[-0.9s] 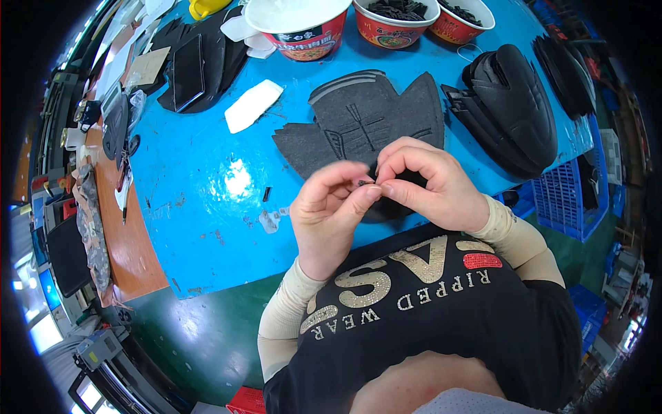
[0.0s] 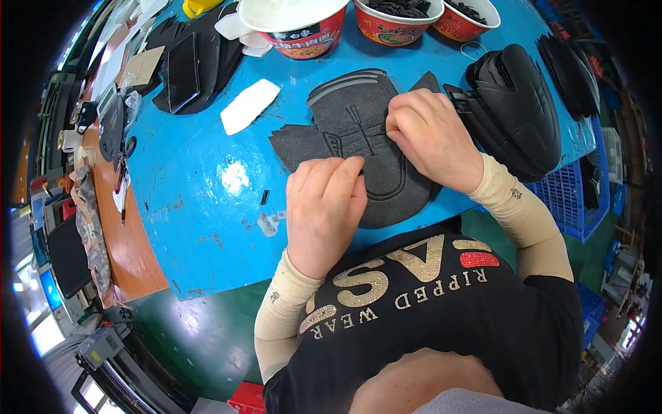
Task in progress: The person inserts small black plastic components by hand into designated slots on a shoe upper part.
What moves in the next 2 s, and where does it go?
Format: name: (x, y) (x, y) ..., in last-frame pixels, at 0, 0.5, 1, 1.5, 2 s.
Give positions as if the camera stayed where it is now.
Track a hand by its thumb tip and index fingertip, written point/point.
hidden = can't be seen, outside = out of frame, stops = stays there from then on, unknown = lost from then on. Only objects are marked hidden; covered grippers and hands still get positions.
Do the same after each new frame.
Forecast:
small black plastic strip: hidden hidden (369, 184) (372, 189) (370, 198)
left hand: (354, 179)/(361, 162) (369, 163)/(374, 140) (367, 197)/(361, 181) (369, 201)/(366, 189) (368, 203)/(359, 194)
right hand: (393, 133)/(396, 126) (403, 141)/(396, 129) (378, 197)/(381, 186) (380, 197)/(383, 190) (386, 203)/(389, 196)

